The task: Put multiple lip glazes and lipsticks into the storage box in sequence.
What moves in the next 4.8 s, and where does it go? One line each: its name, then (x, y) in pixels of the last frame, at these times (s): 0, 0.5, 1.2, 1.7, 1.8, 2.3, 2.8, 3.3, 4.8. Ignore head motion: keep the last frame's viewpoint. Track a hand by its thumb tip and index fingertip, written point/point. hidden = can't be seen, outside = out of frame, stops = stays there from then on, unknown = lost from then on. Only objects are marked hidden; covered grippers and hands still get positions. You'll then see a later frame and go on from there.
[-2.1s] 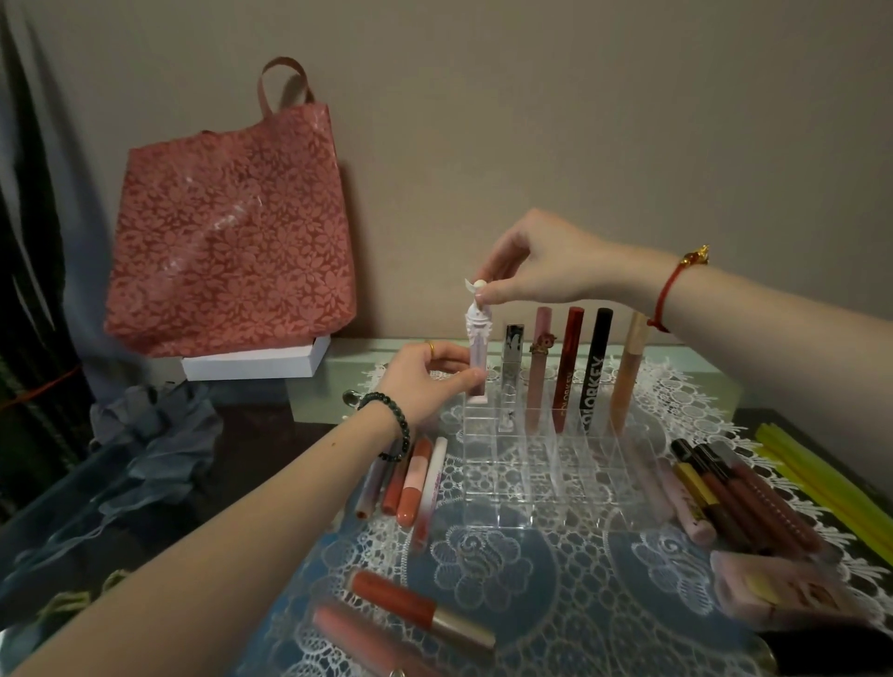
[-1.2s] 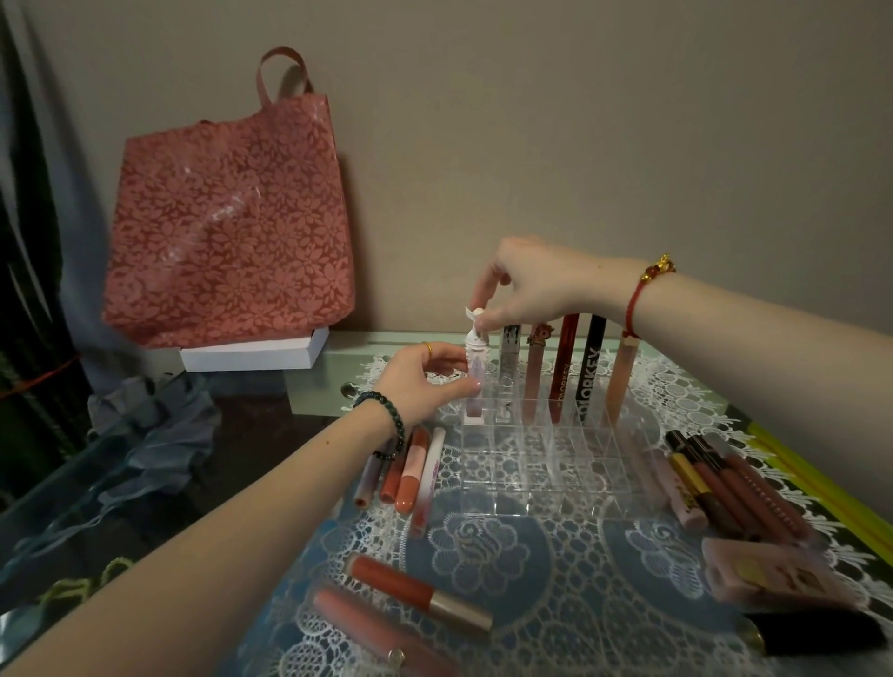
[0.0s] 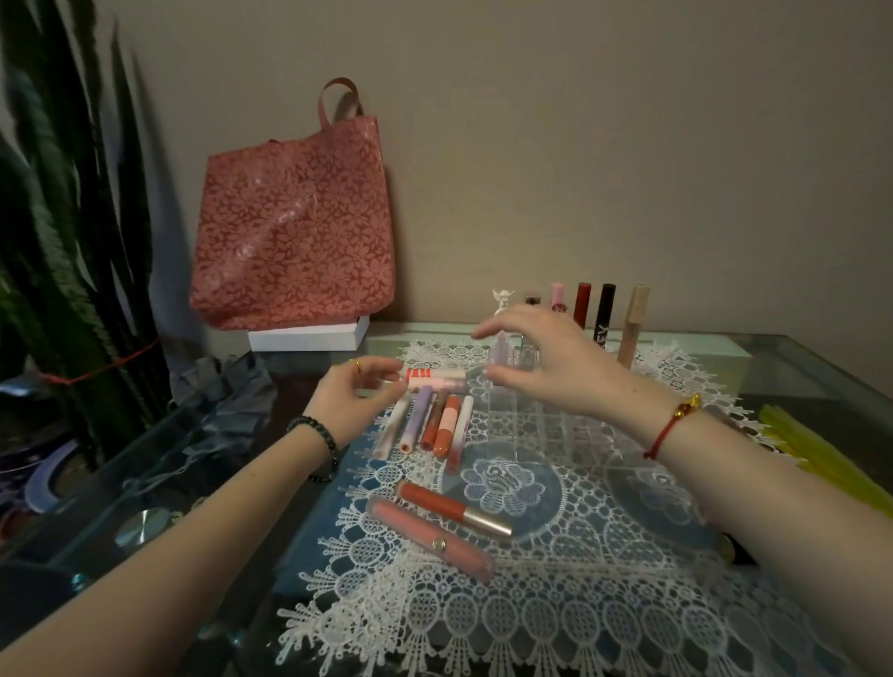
slim white lip glaze with pink base: (460, 433) (459, 421) (457, 405) (467, 377) (468, 370) (497, 329) (505, 338) (504, 355) (505, 355)
left hand: (406, 383)/(407, 364) (446, 387)/(455, 375) (457, 371)/(467, 357) (466, 347)/(461, 304) (469, 344)/(464, 299) (495, 325)/(486, 290) (498, 352)/(503, 333) (510, 374)/(505, 351) (509, 373)/(505, 354)
right hand: (476, 367)/(462, 331) (432, 464)/(430, 429) (444, 456)/(444, 398) (453, 438)/(466, 366) (457, 422)/(468, 362) (486, 334)/(492, 318) (496, 344)/(504, 324) (495, 351)/(502, 334) (495, 357)/(503, 339)

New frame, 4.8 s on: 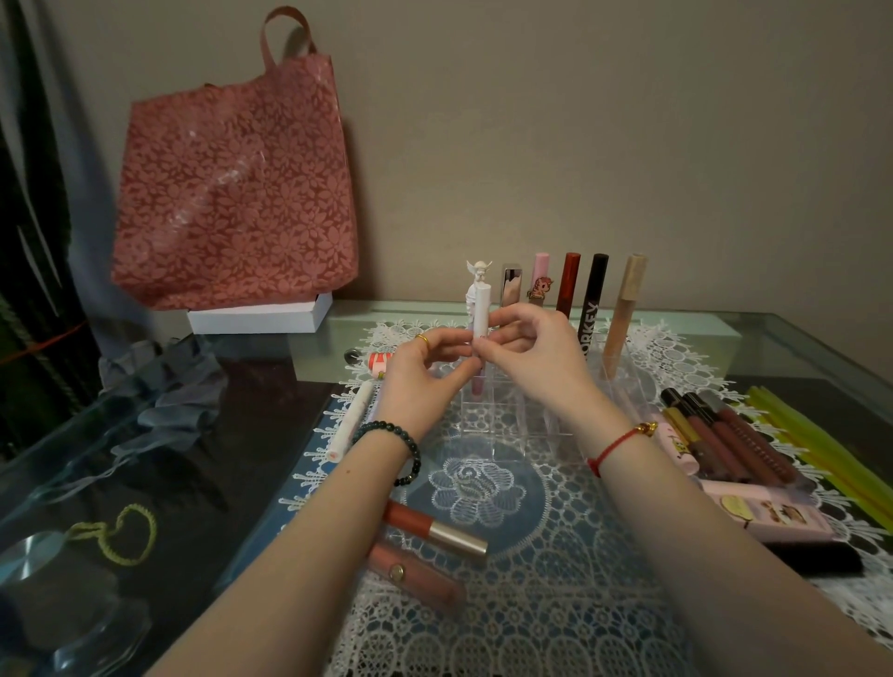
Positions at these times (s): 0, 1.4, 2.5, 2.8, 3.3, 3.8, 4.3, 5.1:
reddish-brown lip glaze with clear cap: (756, 444) (757, 439) (736, 344) (647, 290) (529, 306) (513, 323) (508, 336) (507, 339)
left hand: (485, 358)/(480, 336) (456, 372)/(456, 345) stops
right hand: (469, 340)/(478, 319) (734, 425)/(739, 402) (711, 356)/(703, 312) (623, 292)/(637, 258) (516, 297)/(532, 273) (502, 321)/(517, 293) (497, 335)/(510, 308) (494, 340)/(509, 314)

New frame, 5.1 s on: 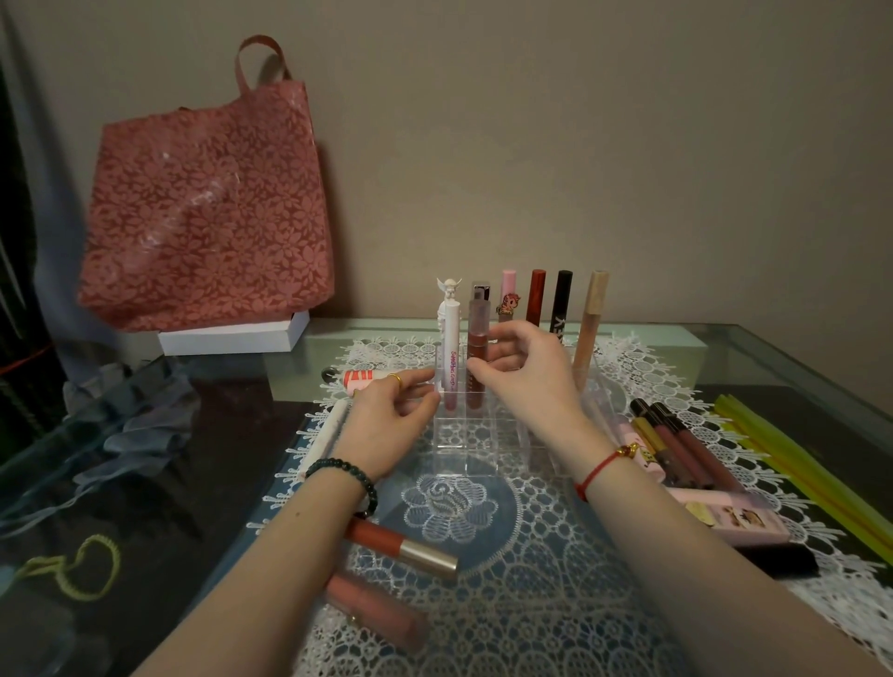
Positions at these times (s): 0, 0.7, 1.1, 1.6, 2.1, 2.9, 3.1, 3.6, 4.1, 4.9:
rosy-brown lip glaze with black cap: (696, 447) (696, 447) (696, 447) (696, 447) (695, 444) (615, 323) (552, 310) (515, 351) (507, 360) (506, 359)
right hand: (465, 356)/(479, 330) (549, 327)/(564, 297) (666, 362)/(676, 341) (675, 429)/(678, 405) (682, 437)/(682, 412) (611, 325)/(621, 286) (546, 309)/(559, 274) (509, 353)/(522, 316) (503, 359)/(514, 328) (499, 361)/(513, 328)

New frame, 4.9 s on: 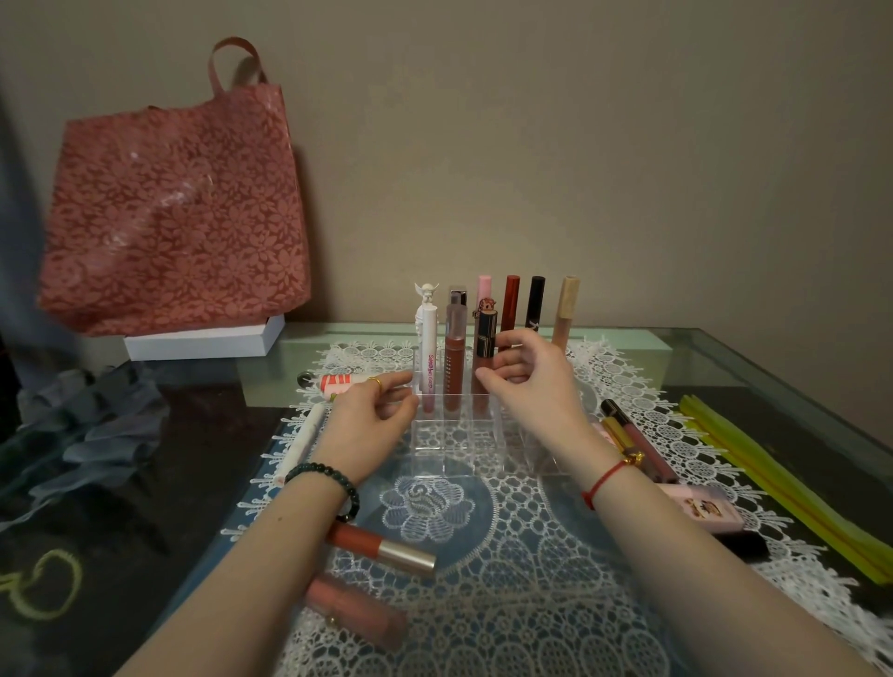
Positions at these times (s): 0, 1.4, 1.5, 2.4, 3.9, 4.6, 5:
rose lip glaze with black cap: (639, 440) (639, 440) (639, 440) (650, 394) (519, 353) (517, 361) (516, 361)
right hand: (476, 363)/(489, 331) (623, 419)/(626, 401) (622, 420)/(623, 404) (635, 388)/(641, 369) (507, 358)/(520, 320) stops

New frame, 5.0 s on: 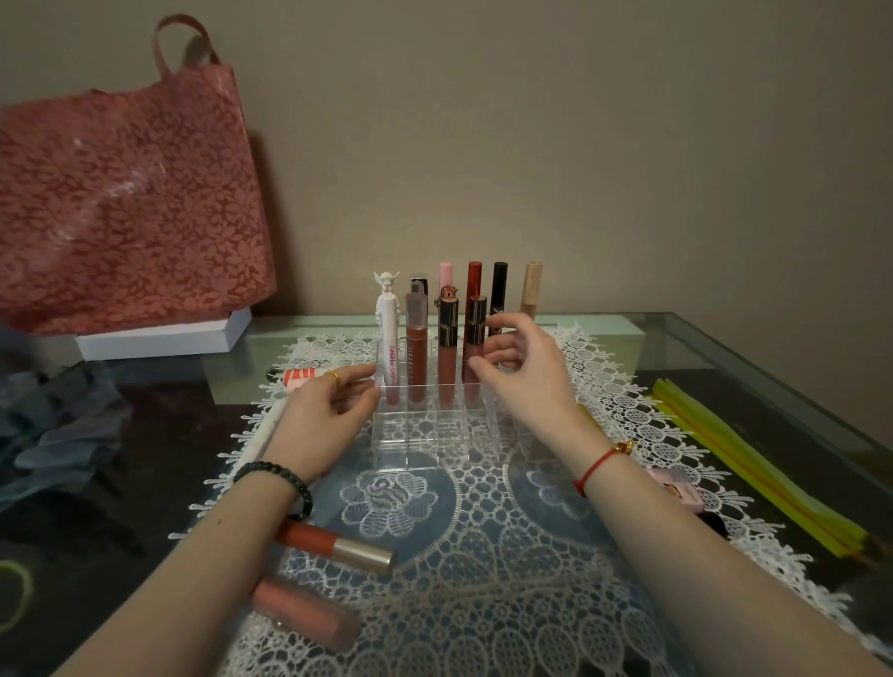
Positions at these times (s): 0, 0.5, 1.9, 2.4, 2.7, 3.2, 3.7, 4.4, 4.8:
slim pale pink lipstick: (551, 422) (551, 422) (560, 420) (593, 358) (584, 301) (528, 311) (512, 336) (507, 346) (507, 347)
left hand: (379, 383)/(378, 357) (381, 385)/(383, 359) (379, 385)/(382, 356) (361, 357)/(367, 344) (423, 306)/(432, 297) (547, 354)/(522, 292) (537, 378)/(508, 317) (528, 389)/(505, 334) (525, 387)/(501, 335)
right hand: (469, 352)/(484, 313) (560, 322)/(564, 304) (541, 388)/(541, 379) (588, 331)/(594, 299) (583, 272)/(591, 231) (520, 283)/(522, 246) (507, 310)/(502, 276) (501, 320)/(497, 289) (504, 318)/(501, 288)

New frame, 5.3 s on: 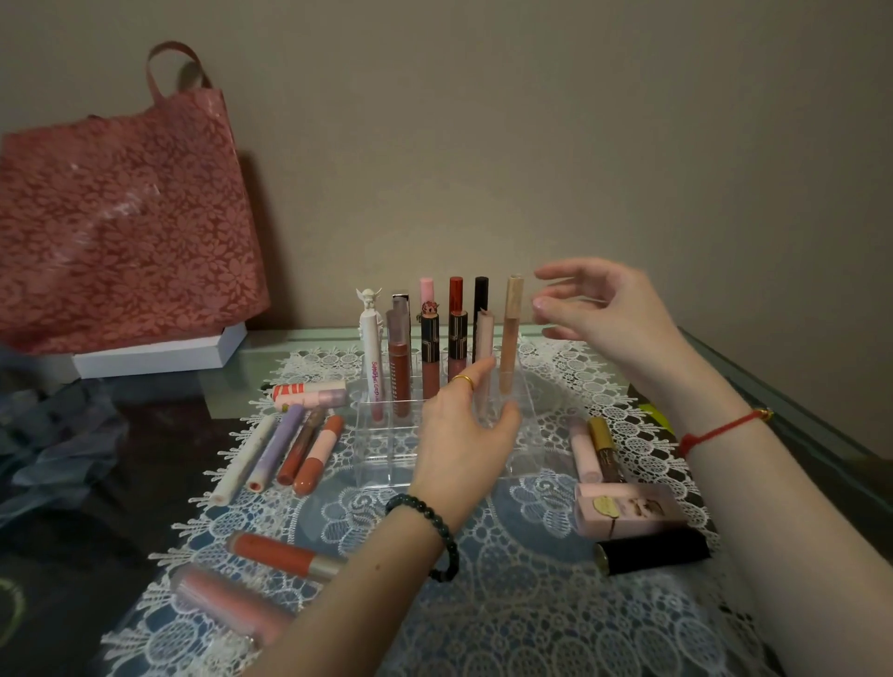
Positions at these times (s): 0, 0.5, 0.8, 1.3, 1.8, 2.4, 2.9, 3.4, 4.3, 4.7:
orange-red lip glaze with silver cap: (292, 560) (292, 560) (292, 560) (294, 567) (336, 522) (425, 382) (506, 316) (521, 342) (515, 365) (507, 374)
left hand: (519, 398)/(497, 342) (448, 458)/(450, 395) (276, 519)/(291, 455) (268, 555)/(293, 508) (316, 519)/(334, 486) (430, 428)/(432, 398) (509, 348)/(504, 321) (523, 387)/(516, 339) (521, 398)/(516, 344) (467, 390)/(475, 339)
right hand: (529, 302)/(530, 271) (429, 398)/(421, 354) (297, 515)/(272, 480) (290, 591)/(272, 562) (344, 530)/(321, 513) (415, 375)/(424, 320) (499, 300)/(506, 263) (517, 317)/(525, 284) (513, 347)/(522, 316) (519, 329)/(525, 300)

